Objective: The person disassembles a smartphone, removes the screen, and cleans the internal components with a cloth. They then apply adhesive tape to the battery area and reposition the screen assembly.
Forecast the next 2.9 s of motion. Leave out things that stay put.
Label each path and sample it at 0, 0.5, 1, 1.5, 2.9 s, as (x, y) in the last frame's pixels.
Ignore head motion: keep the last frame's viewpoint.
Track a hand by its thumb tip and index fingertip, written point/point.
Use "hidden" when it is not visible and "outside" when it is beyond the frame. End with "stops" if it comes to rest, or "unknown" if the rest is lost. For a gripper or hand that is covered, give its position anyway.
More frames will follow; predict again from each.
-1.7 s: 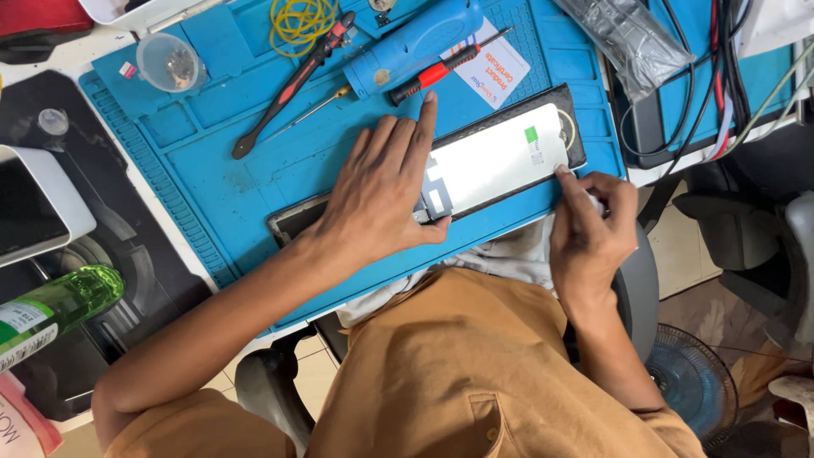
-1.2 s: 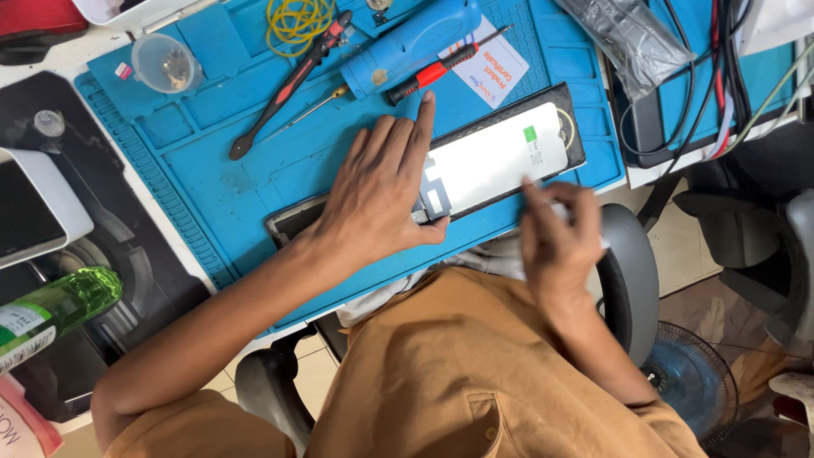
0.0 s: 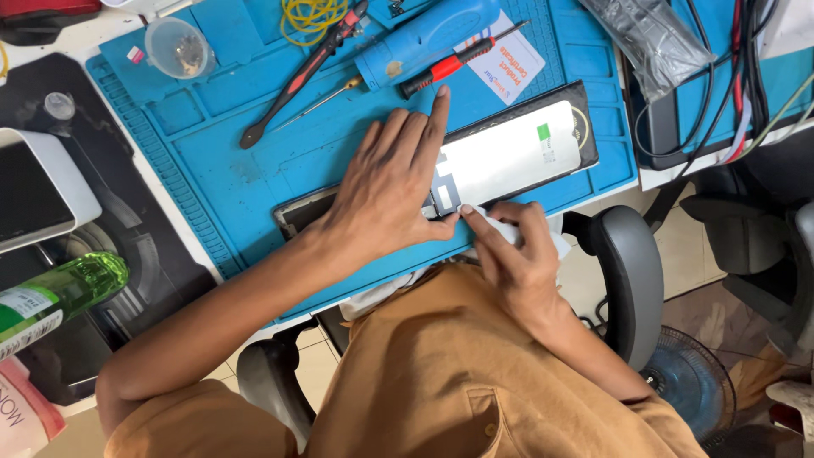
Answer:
white tissue cloth: (519, 233) (521, 230) (518, 229) (524, 231) (516, 166)
right hand: (490, 236)/(476, 207) (490, 230)/(474, 205) (500, 229)/(488, 202) (509, 224)/(500, 193) (488, 174)/(493, 135)

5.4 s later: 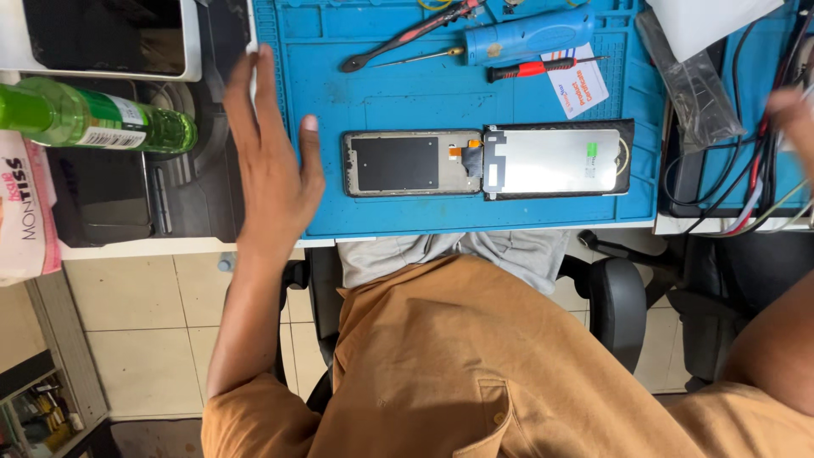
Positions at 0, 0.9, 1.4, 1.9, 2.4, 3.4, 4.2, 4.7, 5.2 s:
white tape roll: hidden hidden hidden hidden hidden hidden hidden outside (508, 5)
left hand: (302, 118)/(261, 58) (440, 236)/(418, 153) (442, 251)/(428, 161) (463, 258)/(463, 164) (456, 245)/(432, 161) (447, 120)/(445, 41) outside outside outside
right hand: (707, 99)/(742, 60) (652, 123)/(662, 111) (669, 129)/(675, 117) (687, 143)/(686, 126) (708, 155)/(710, 140) outside outside unknown

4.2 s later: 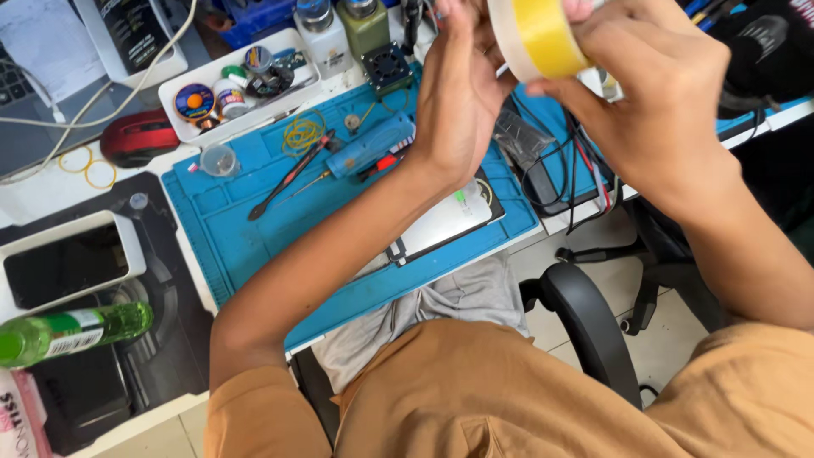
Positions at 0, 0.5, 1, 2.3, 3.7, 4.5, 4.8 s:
white tape roll: hidden (315, 122) (298, 177) (321, 177) (348, 152) stops
left hand: (466, 18)/(510, 18) (244, 107)/(281, 128) (235, 157)/(282, 148) (336, 202)/(287, 139) (332, 203)/(312, 183) (320, 202)/(316, 180) (324, 199)/(318, 181)

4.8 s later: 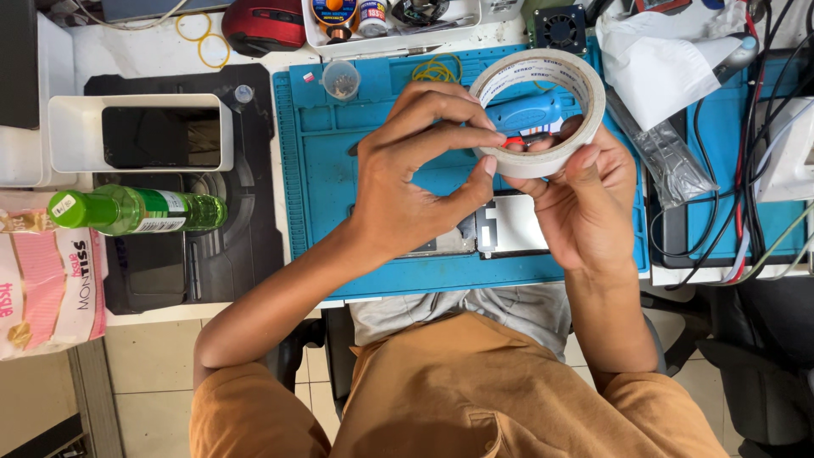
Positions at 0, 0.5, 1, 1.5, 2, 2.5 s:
white tape roll: (537, 113) (538, 118) (520, 132) (515, 140) (512, 143) (482, 135)
left hand: (483, 161)/(494, 139) (495, 173)/(516, 145) (485, 177)/(497, 160) (472, 186)/(491, 170) (475, 183)/(487, 171) (476, 131)/(470, 126)
right hand: (588, 147)/(552, 133) (620, 125)/(575, 122) (602, 123)/(547, 130) (589, 127)/(536, 138) (581, 128)/(537, 141) (512, 125)/(492, 116)

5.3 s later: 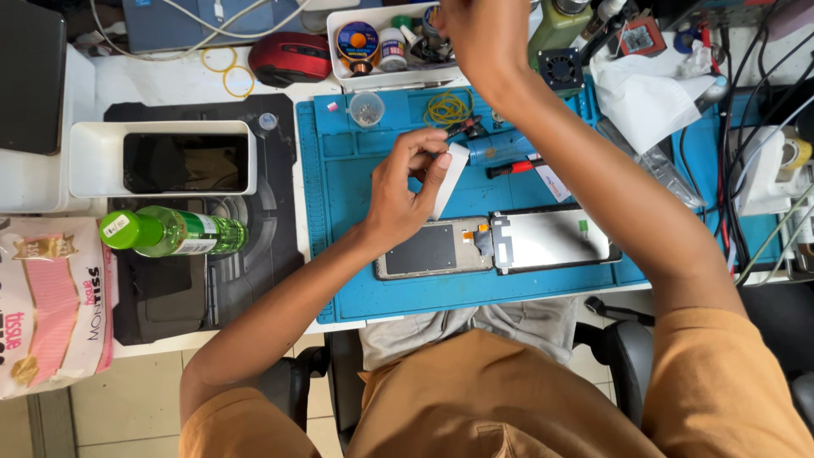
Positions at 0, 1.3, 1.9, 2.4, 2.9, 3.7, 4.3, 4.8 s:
white tape roll: (444, 181) (460, 194) (468, 192) stops
black-handled scissors: hidden (580, 174) (566, 218) (544, 214) (549, 210) stops
left hand: (446, 158)/(440, 136) (469, 166)/(465, 167) (482, 164)/(472, 168) stops
right hand: outside/(447, 9) (610, 236)/(607, 217) (604, 264)/(552, 220) (581, 250)/(534, 212) (588, 238)/(536, 206) (587, 229)/(540, 201) stops

